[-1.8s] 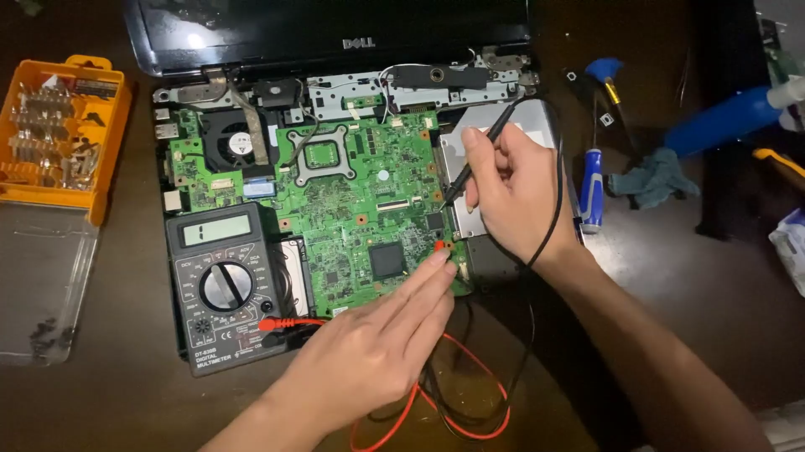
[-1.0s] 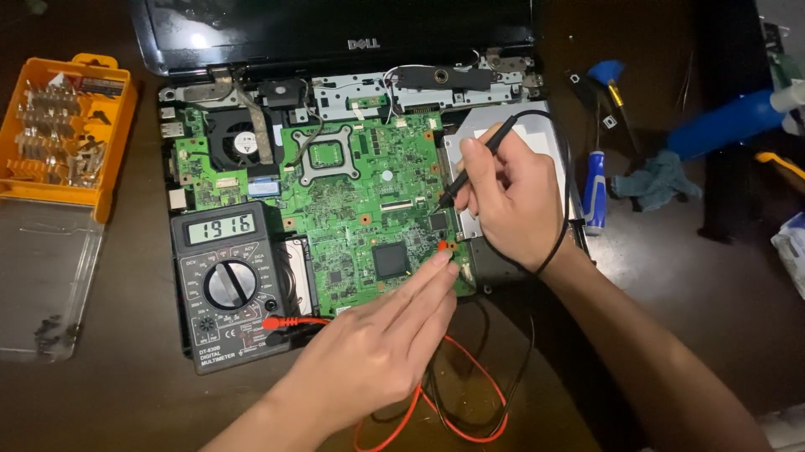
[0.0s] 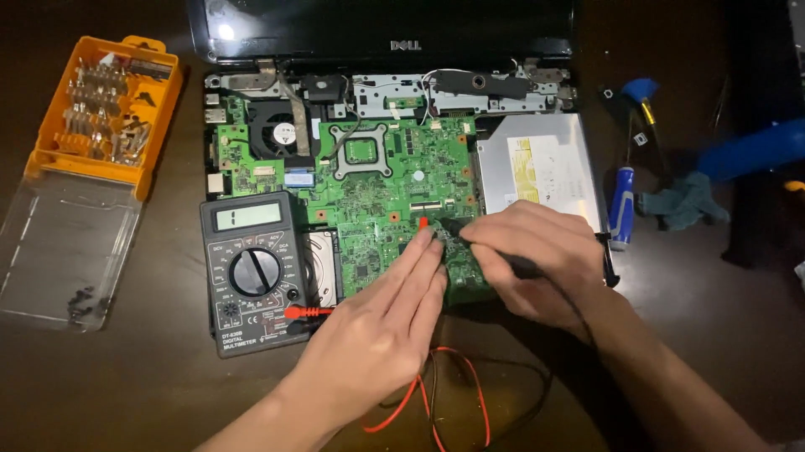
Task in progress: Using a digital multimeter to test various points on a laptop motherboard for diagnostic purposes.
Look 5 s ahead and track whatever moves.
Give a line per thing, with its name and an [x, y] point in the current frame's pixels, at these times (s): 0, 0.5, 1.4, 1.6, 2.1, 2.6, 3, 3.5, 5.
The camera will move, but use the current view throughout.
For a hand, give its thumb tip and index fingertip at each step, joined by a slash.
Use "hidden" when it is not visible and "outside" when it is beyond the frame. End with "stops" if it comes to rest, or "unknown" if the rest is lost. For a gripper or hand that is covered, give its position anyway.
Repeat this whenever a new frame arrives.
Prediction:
red multimeter probe: [423, 223] [420, 225] [423, 224] [423, 224] [423, 225] [421, 226] [419, 226] [420, 226] [388, 251]
black multimeter probe: [491, 247] [460, 252] [457, 246] [457, 246] [457, 245] [457, 246] [461, 256] [462, 257] [448, 260]
left hand: [429, 295]/[435, 273] [428, 294]/[439, 265] [429, 293]/[441, 265] [430, 291]/[441, 265] [425, 297]/[440, 264] [422, 298]/[439, 269] [423, 295]/[436, 267] [423, 297]/[436, 269] [408, 321]/[415, 288]
right hand: [476, 239]/[465, 240] [456, 260]/[444, 249] [457, 261]/[452, 259] [456, 263]/[451, 259] [455, 260]/[447, 256] [453, 262]/[444, 256] [450, 264]/[437, 247] [451, 264]/[440, 248] [448, 263]/[431, 248]

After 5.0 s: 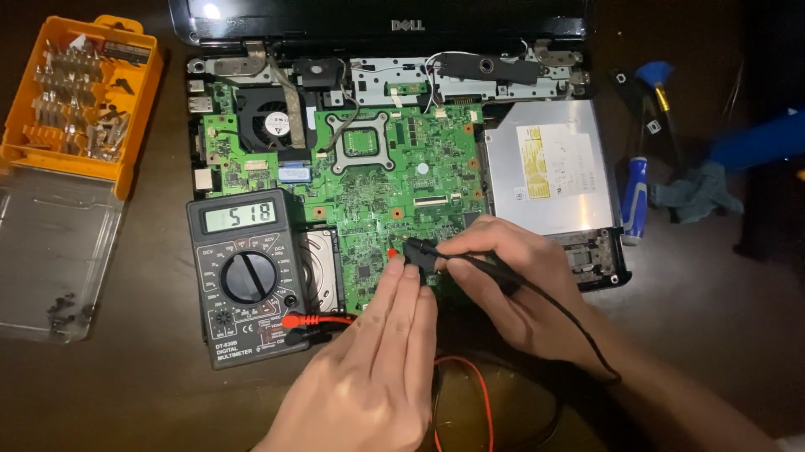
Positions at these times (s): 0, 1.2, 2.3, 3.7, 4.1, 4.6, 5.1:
red multimeter probe: [392, 254] [395, 254] [369, 264] [370, 261] [369, 258] [371, 219] [368, 217]
black multimeter probe: [458, 262] [459, 263] [440, 277] [443, 273] [454, 255] [426, 235] [405, 231]
left hand: [416, 329]/[423, 292] [421, 325]/[426, 295] [409, 334]/[409, 295] [408, 330]/[407, 296] [406, 316]/[408, 290] [384, 298]/[398, 262] [373, 295]/[396, 252]
right hand: [458, 266]/[439, 248] [457, 267]/[439, 250] [436, 286]/[413, 265] [433, 282]/[411, 259] [444, 266]/[423, 245] [429, 243]/[408, 225] [421, 241]/[399, 223]

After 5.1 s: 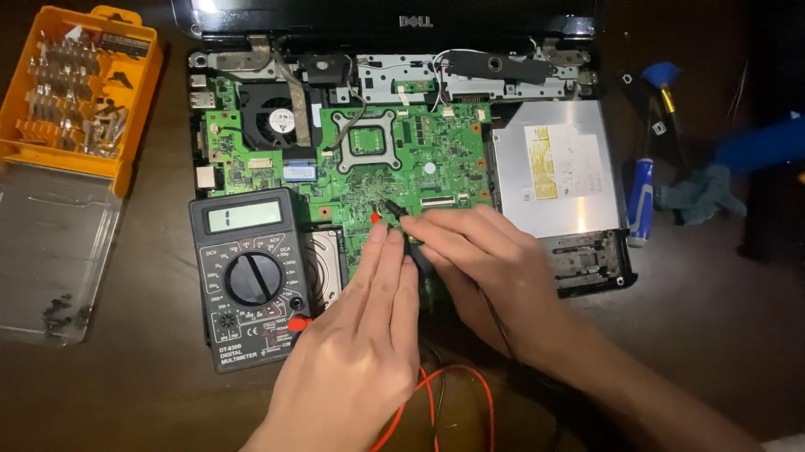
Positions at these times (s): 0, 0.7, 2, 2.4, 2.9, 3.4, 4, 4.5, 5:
red multimeter probe: [376, 218] [378, 218] [360, 213] [368, 215] [367, 207] [366, 207] [360, 212] [369, 211] [369, 211]
left hand: [381, 298]/[404, 255] [387, 298]/[406, 257] [367, 289]/[395, 252] [370, 292]/[398, 257] [361, 284]/[390, 246] [359, 286]/[388, 246] [363, 290]/[390, 254] [374, 293]/[398, 249] [373, 288]/[395, 255]

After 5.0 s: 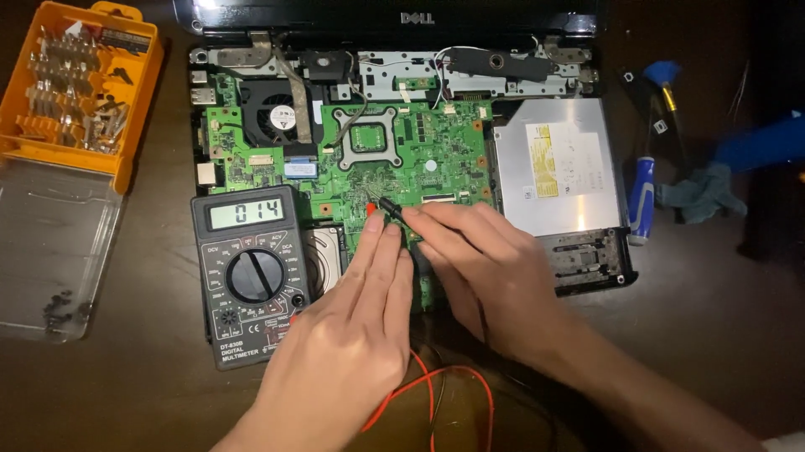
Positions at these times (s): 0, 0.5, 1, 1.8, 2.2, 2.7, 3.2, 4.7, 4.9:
red multimeter probe: [371, 208] [371, 209] [371, 209] [372, 212] [440, 231] [474, 216] [474, 216] [487, 211] [489, 211]
black multimeter probe: [405, 221] [412, 215] [408, 215] [413, 220] [561, 165] [547, 191] [556, 185] stops
left hand: [374, 285]/[397, 253] [373, 288]/[399, 254] [376, 287]/[399, 253] [389, 291]/[403, 255] [443, 309]/[458, 278] [469, 293]/[490, 261] [469, 286]/[495, 262] [485, 278]/[504, 253] [491, 281]/[505, 255]
right hand: [432, 245]/[408, 214] [435, 238]/[408, 211] [431, 238]/[405, 212] [430, 250]/[410, 216] [550, 176]/[551, 160] [552, 171]/[525, 191] [567, 162]/[534, 186] [571, 159]/[539, 184] [573, 158]/[541, 183]

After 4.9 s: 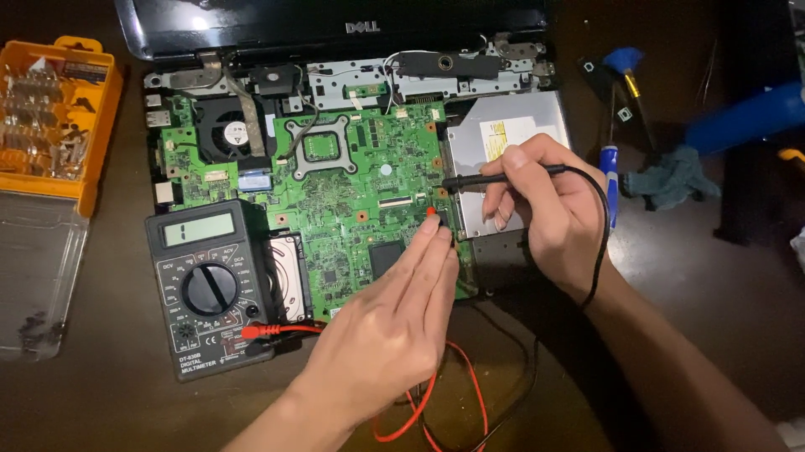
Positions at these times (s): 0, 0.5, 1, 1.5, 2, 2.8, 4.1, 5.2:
red multimeter probe: [431, 212] [429, 192] [439, 191] [434, 180] [439, 178] [425, 181] [423, 195] [418, 182]
black multimeter probe: [501, 178] [509, 176] [499, 203] [462, 203] [463, 199] [452, 203] [475, 221] [488, 164]
left hand: [437, 281]/[450, 254] [421, 256]/[449, 229] [436, 260]/[457, 234] [445, 253]/[454, 226] [434, 253]/[454, 211] [423, 253]/[434, 244] [401, 261]/[435, 228] [402, 248]/[426, 214]
right hand: [511, 154]/[486, 181] [520, 151]/[490, 175] [490, 194]/[478, 201] [462, 227]/[461, 212] [455, 248]/[458, 217] [448, 229]/[450, 224] [466, 223]/[460, 217] [494, 152]/[485, 169]

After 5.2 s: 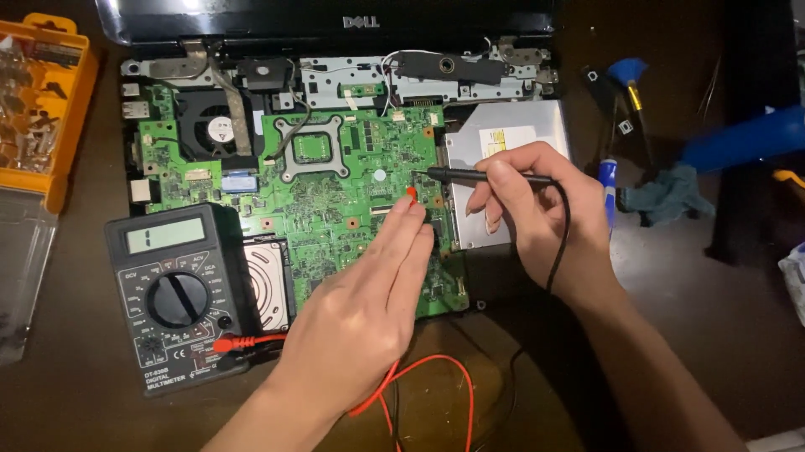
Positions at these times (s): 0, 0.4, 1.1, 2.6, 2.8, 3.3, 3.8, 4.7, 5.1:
red multimeter probe: [411, 192] [412, 191] [412, 188] [412, 183] [411, 183] [411, 182] [411, 183] [400, 180] [402, 178]
black multimeter probe: [485, 176] [480, 164] [459, 70] [432, 92] stops
left hand: [392, 261]/[418, 227] [423, 255]/[425, 230] [416, 254]/[427, 227] [411, 259]/[430, 222] [411, 258]/[430, 223] [416, 256]/[430, 223] [406, 262]/[431, 224] [410, 248]/[417, 217] [402, 248]/[416, 217]
right hand: [492, 164]/[481, 179] [482, 147]/[477, 170] outside/[460, 62] [421, 51]/[429, 88] [432, 44]/[431, 86] stops

